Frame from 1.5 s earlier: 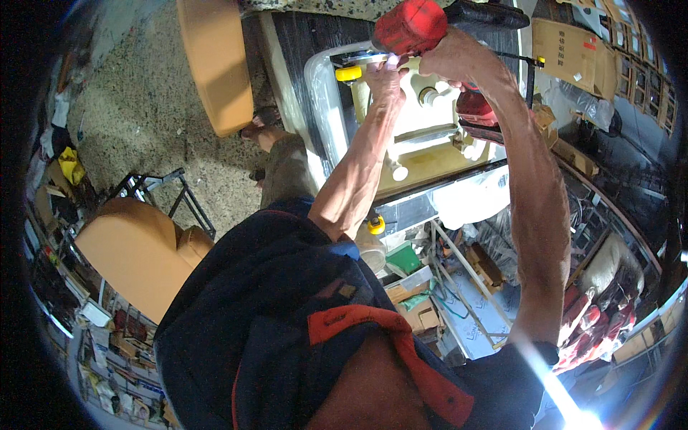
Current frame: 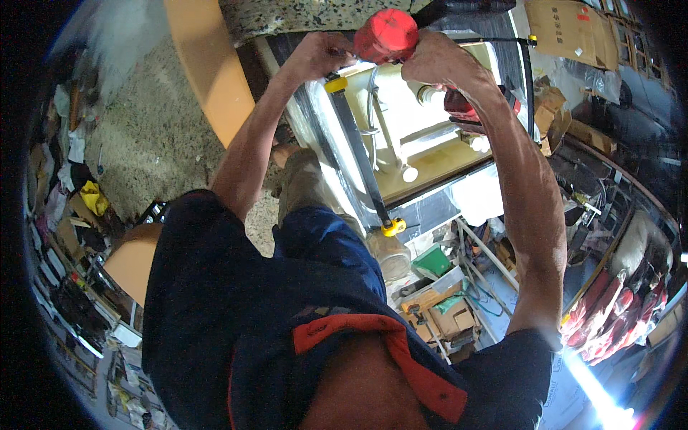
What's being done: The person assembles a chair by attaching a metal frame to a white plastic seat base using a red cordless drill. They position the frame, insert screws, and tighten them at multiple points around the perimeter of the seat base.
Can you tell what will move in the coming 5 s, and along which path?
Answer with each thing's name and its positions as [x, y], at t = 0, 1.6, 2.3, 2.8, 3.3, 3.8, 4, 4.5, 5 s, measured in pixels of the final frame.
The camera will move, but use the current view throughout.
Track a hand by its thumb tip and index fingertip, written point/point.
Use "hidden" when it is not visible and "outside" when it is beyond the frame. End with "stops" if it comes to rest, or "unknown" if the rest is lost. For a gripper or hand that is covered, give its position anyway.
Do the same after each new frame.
red cordless drill: [400, 45] [405, 44] [406, 52] [413, 49] [412, 47] [413, 48] [413, 47] [406, 50] [412, 54]
left hand: [349, 56]/[356, 45] [366, 61]/[372, 57] [353, 54]/[358, 50] [419, 118]/[416, 115] [394, 56]/[390, 57] stops
right hand: [413, 64]/[420, 70] [415, 63]/[416, 59] [413, 71]/[413, 62] [416, 75]/[415, 68] [414, 73]/[416, 69] [416, 75]/[416, 69] [416, 73]/[412, 65] [406, 77]/[407, 64] [413, 75]/[408, 62]

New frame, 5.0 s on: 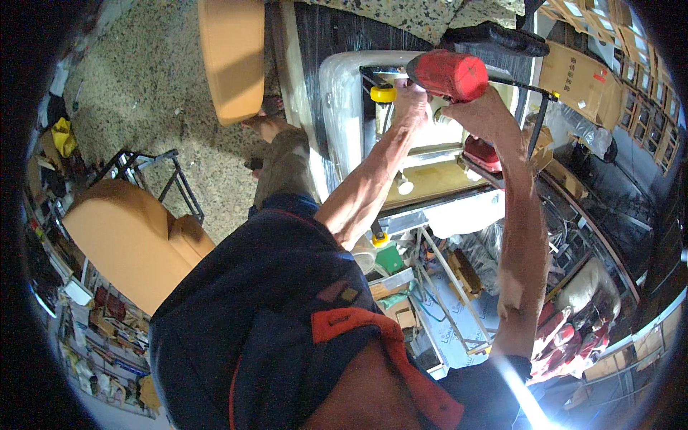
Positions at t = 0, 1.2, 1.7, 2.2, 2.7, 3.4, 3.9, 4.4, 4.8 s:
red cordless drill: [456, 84] [446, 96] [417, 88] [458, 200] [365, 290] [360, 251] [408, 225] [387, 215] [387, 215]
left hand: [425, 74]/[415, 71] [427, 73]/[419, 63] [385, 133]/[385, 131] [425, 126]/[450, 141] [436, 254]/[423, 268] [288, 217]/[287, 204] [175, 153]/[174, 148] [208, 150]/[208, 154] [213, 179]/[212, 172]
right hand: [451, 105]/[447, 89] [444, 111]/[445, 101] [410, 104]/[424, 97] [431, 206]/[448, 184] [330, 313]/[382, 283] [360, 255]/[360, 256] [418, 225]/[420, 231] [326, 223]/[325, 221] [316, 230]/[312, 214]

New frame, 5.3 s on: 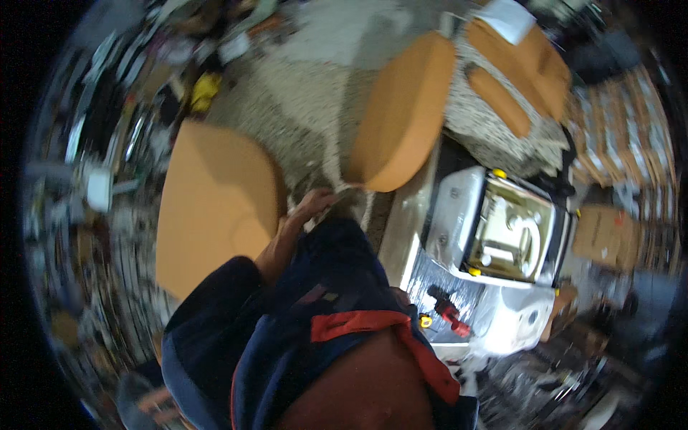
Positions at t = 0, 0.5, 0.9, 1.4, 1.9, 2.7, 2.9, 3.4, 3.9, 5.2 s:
small round container of screws: hidden hidden hidden hidden [193, 146] [193, 146] [193, 146] [187, 147] [174, 153] [152, 133]
left hand: [336, 196]/[332, 195] [311, 181]/[309, 185] [247, 154]/[234, 158] [245, 164]/[239, 171] [225, 120]/[231, 124] [210, 128]/[213, 131] [213, 149]/[213, 151] [220, 133]/[223, 134] [207, 101]/[208, 104] [192, 98]/[198, 96]
right hand: [393, 293]/[390, 288] [404, 233]/[404, 231] [379, 158]/[381, 159] [330, 47]/[332, 49] [301, 48]/[303, 51] [197, 105]/[198, 109] [197, 133]/[195, 140] [199, 146]/[200, 144] [189, 150]/[189, 149] [161, 78]/[164, 81]

